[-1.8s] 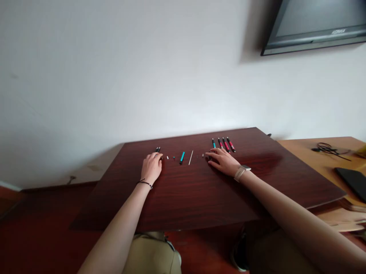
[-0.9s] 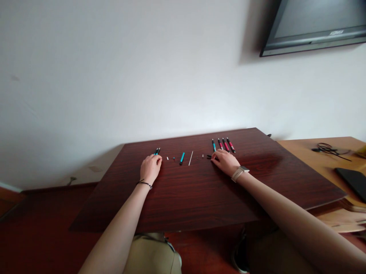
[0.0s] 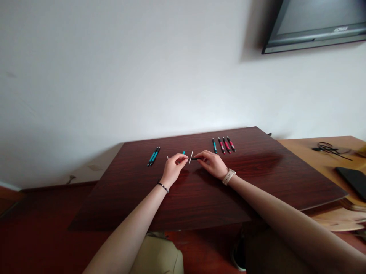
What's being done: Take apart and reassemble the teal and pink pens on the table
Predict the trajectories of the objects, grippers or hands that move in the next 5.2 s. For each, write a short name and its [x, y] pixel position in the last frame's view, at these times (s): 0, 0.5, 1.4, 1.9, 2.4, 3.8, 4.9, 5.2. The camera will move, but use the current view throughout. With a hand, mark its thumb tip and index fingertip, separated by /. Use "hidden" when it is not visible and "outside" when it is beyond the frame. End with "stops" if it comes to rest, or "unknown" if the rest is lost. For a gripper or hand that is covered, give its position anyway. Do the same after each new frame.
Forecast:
left hand: [187, 160]/[188, 159] [189, 162]/[190, 161] [189, 162]/[190, 161] [189, 161]/[190, 161] [191, 163]/[192, 162] [211, 177]/[215, 163] [192, 161]/[193, 163] [192, 161]/[193, 165]
right hand: [199, 161]/[195, 159] [199, 162]/[195, 160] [199, 163]/[194, 161] [199, 163]/[194, 161] [197, 165]/[192, 162] [192, 175]/[185, 170] [197, 161]/[193, 160] [196, 163]/[193, 161]

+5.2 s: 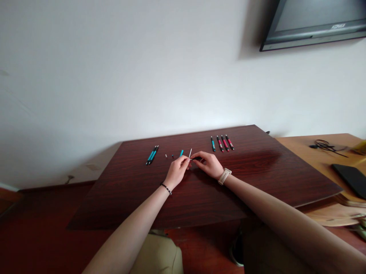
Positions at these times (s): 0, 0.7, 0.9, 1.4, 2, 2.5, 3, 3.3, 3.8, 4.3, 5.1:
right hand: [195, 161]/[191, 159] [193, 162]/[193, 158] [194, 161]/[193, 158] [194, 161]/[193, 157] [194, 160]/[193, 159] [194, 160]/[192, 158] [193, 160]/[192, 159] [193, 160]/[191, 160] [193, 160]/[192, 162] [194, 160]/[196, 167] [194, 160]/[194, 160]

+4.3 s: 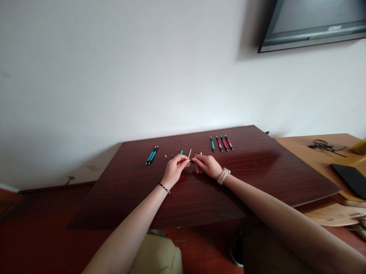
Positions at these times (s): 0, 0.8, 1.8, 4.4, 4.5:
black pen grip section: [192, 161] [191, 158] [208, 153] [215, 165] [215, 165]
left hand: [188, 160]/[189, 162] [188, 160]/[188, 158] [170, 154]/[170, 153] [97, 194]/[88, 204] [97, 194]/[88, 205]
right hand: [193, 160]/[195, 167] [194, 160]/[193, 160] [208, 153]/[210, 150] [295, 165]/[304, 165] [295, 164]/[304, 166]

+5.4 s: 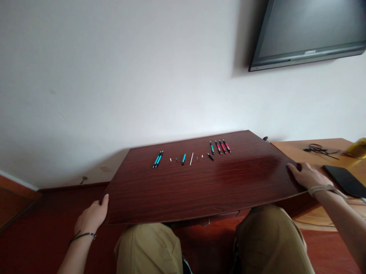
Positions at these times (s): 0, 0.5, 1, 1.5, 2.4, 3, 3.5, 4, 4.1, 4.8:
dark red wooden tabletop: [201, 174] [201, 175] [201, 178] [202, 180] [201, 181] [201, 181] [202, 182] stops
left hand: [110, 196]/[102, 207] [108, 194]/[101, 207] [105, 195]/[98, 208] [102, 196]/[95, 209] [111, 188]/[101, 198] [108, 189]/[99, 199] [110, 188]/[101, 199] [109, 190]/[100, 200] [109, 191]/[100, 200] [182, 161]/[184, 158]
right hand: [287, 163]/[297, 166] [290, 166]/[301, 171] [294, 170]/[307, 173] [299, 176]/[312, 177] [284, 163]/[296, 164] [286, 164]/[299, 170] [291, 166]/[305, 173] [292, 167]/[305, 171] [293, 167]/[306, 164] [210, 154]/[205, 150]

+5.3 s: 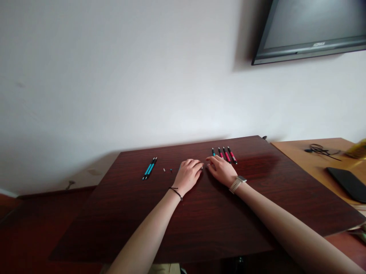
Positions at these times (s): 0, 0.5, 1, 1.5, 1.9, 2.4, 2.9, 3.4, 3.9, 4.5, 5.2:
silver pen tip cone: [202, 169] [203, 171] [196, 166] [198, 164] [198, 164] [197, 163] [180, 154] hidden hidden hidden hidden
left hand: [201, 171]/[205, 165] [202, 173]/[206, 174] [196, 168]/[196, 167] [197, 167]/[199, 165] [198, 167]/[199, 165] [196, 166]/[197, 163] [179, 157]/[180, 156] [166, 158]/[166, 158] [166, 167]/[169, 166] [165, 167]/[168, 166] [176, 167]/[179, 166]

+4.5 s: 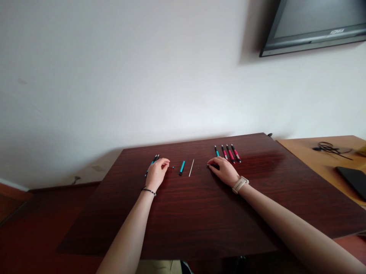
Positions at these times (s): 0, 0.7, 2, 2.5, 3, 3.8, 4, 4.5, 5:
small white pen clicker piece: [167, 166] hidden [194, 168] [194, 169] [195, 169] [192, 168] [191, 168] [193, 171] [195, 170]
left hand: [168, 164]/[170, 163] [178, 164]/[181, 163] [196, 171]/[195, 168] [197, 172]/[196, 170] [196, 172]/[196, 170] [193, 169]/[191, 165] [192, 169]/[190, 164] [195, 170]/[193, 167] [196, 171]/[194, 168]
right hand: [211, 166]/[209, 165] [210, 166]/[207, 165] [197, 174]/[197, 170] [197, 175]/[197, 169] [197, 174]/[196, 170] [197, 174]/[196, 172] [197, 175]/[196, 173] [198, 174]/[197, 173] [198, 172]/[198, 168]

